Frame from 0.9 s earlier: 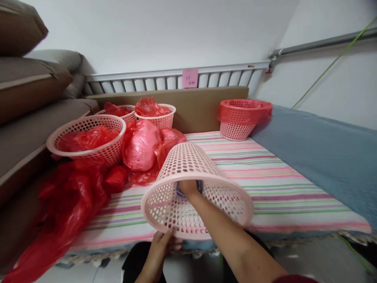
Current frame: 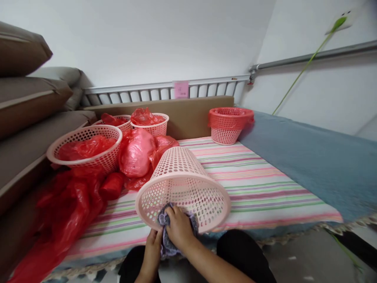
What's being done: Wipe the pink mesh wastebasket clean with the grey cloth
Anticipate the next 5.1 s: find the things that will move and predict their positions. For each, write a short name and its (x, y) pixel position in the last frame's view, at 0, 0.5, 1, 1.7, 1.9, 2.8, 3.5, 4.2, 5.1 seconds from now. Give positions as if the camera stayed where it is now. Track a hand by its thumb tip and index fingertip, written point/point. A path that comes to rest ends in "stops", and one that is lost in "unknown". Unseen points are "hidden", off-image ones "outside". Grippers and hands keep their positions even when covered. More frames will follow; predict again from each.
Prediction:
grey-purple cloth: (174, 228) (177, 184) (173, 199) (173, 187) (173, 184) (170, 194) (172, 195) (177, 196) (173, 229)
left hand: (164, 225)/(165, 222) (164, 223)/(167, 225) (158, 222)/(159, 223) (162, 223)/(164, 226) (162, 223)/(164, 225) (162, 224)/(166, 229) (154, 221)/(155, 222) (165, 226)/(168, 232) (160, 226)/(161, 224)
right hand: (171, 223)/(166, 213) (169, 175)/(169, 166) (170, 195)/(167, 188) (167, 175)/(166, 167) (168, 171)/(168, 161) (166, 189)/(163, 181) (168, 190)/(165, 182) (171, 186)/(170, 179) (168, 223)/(164, 214)

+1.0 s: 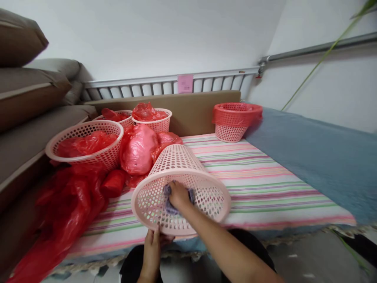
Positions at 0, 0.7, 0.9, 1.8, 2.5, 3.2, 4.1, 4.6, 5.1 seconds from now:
grey-purple cloth: (176, 198) (176, 185) (176, 182) (173, 192) (175, 194) (180, 194) (176, 228) (177, 187) (172, 211)
left hand: (161, 222)/(162, 222) (165, 223)/(167, 226) (165, 223)/(167, 224) (165, 224)/(168, 228) (157, 220)/(157, 221) (168, 226)/(170, 231) (163, 226)/(163, 223) (163, 223)/(168, 229) (164, 224)/(168, 230)
right hand: (173, 194)/(169, 186) (170, 173)/(168, 164) (171, 168)/(171, 159) (168, 187)/(166, 179) (171, 188)/(168, 180) (174, 184)/(173, 177) (171, 223)/(167, 213) (170, 175)/(169, 166) (167, 207)/(162, 198)

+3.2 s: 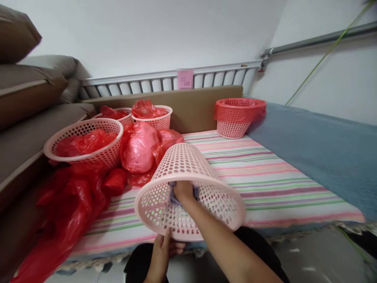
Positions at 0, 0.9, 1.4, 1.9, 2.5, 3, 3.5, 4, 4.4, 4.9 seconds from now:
pink mesh wastebasket: (188, 191) (186, 189) (185, 187) (179, 186) (178, 186) (184, 187) (183, 189) (172, 202) (166, 193) (170, 193)
grey-purple cloth: (183, 193) (179, 227) (179, 185) (174, 210) (181, 209) (190, 203) (187, 199) (179, 192) (172, 187) (193, 213)
left hand: (171, 225)/(173, 230) (166, 226)/(166, 222) (166, 222)/(171, 228) (167, 223)/(171, 229) (171, 231)/(171, 235) (190, 218)/(182, 198) (183, 207)/(188, 193) unknown
right hand: (176, 183)/(174, 175) (174, 222)/(169, 212) (172, 173)/(171, 164) (169, 206)/(164, 197) (176, 207)/(170, 197) (206, 234)/(200, 232) (220, 198)/(215, 185) (208, 204)/(202, 198) (201, 198)/(196, 192) (204, 200)/(199, 193)

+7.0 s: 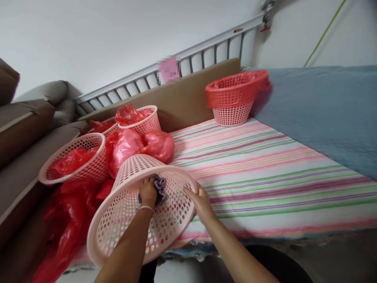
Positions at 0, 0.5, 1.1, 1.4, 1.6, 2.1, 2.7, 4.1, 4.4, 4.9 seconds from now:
pink mesh wastebasket: (142, 205) (147, 208) (141, 208) (144, 205) (147, 205) (146, 206) (144, 205) (143, 208) (147, 208) (141, 213)
grey-purple cloth: (156, 190) (184, 225) (153, 189) (154, 191) (160, 197) (176, 216) (153, 190) (155, 197) (173, 230) (161, 209)
left hand: (156, 183)/(153, 180) (173, 221)/(182, 213) (155, 182)/(153, 178) (156, 184)/(153, 180) (161, 189)/(159, 186) (170, 203)/(174, 201) (155, 183)/(153, 179) (157, 187)/(154, 183) (169, 222)/(174, 215) unknown
right hand: (183, 190)/(183, 185) (186, 191)/(185, 188) (182, 198)/(180, 196) (185, 185)/(185, 181) (184, 188)/(184, 183) (183, 196)/(183, 191) (181, 188)/(182, 185) (180, 189)/(180, 186) (182, 191)/(182, 189) (178, 196)/(179, 193)

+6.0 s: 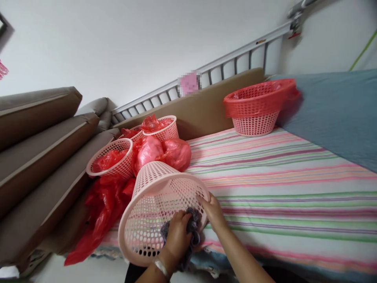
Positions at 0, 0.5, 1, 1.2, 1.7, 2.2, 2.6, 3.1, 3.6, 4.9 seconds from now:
pink mesh wastebasket: (163, 211) (161, 208) (162, 203) (164, 204) (165, 208) (158, 208) (161, 207) (157, 208) (156, 207) (161, 206)
grey-purple cloth: (187, 233) (168, 194) (169, 191) (177, 202) (186, 225) (163, 194) (183, 222) (168, 194) hidden (179, 213)
left hand: (188, 235)/(193, 216) (171, 183)/(169, 178) (173, 184)/(171, 180) (180, 196)/(178, 189) (186, 233)/(193, 219) (168, 186)/(166, 183) (184, 216)/(187, 210) (174, 188)/(171, 184) unknown
right hand: (196, 196)/(197, 193) (197, 205)/(195, 202) (196, 203)/(194, 199) (196, 203)/(195, 198) (195, 197)/(196, 192) (192, 206)/(192, 201) (193, 205)/(194, 200) (193, 208)/(192, 203) (192, 207)/(191, 203) (196, 193)/(196, 192)

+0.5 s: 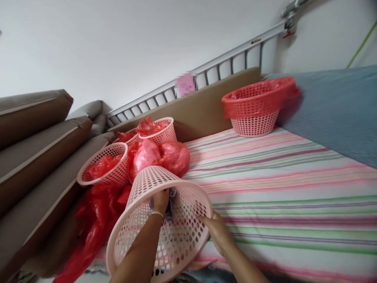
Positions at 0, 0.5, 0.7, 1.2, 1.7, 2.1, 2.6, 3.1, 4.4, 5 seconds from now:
grey-purple cloth: (166, 201) (167, 198) (176, 210) (186, 238) (161, 202) (183, 233) (167, 202) hidden (179, 223) (179, 225)
left hand: (170, 189)/(167, 184) (172, 190)/(169, 186) (179, 204)/(177, 196) (187, 247)/(194, 230) (166, 193)/(164, 189) (184, 227)/(187, 220) (173, 195)/(170, 190) unknown
right hand: (198, 215)/(196, 211) (197, 213)/(195, 207) (197, 213)/(195, 206) (196, 206)/(197, 200) (193, 216)/(193, 209) (194, 214)/(194, 208) (194, 219)/(193, 212) (192, 217)/(192, 211) (196, 202)/(197, 200) (198, 208)/(198, 205)

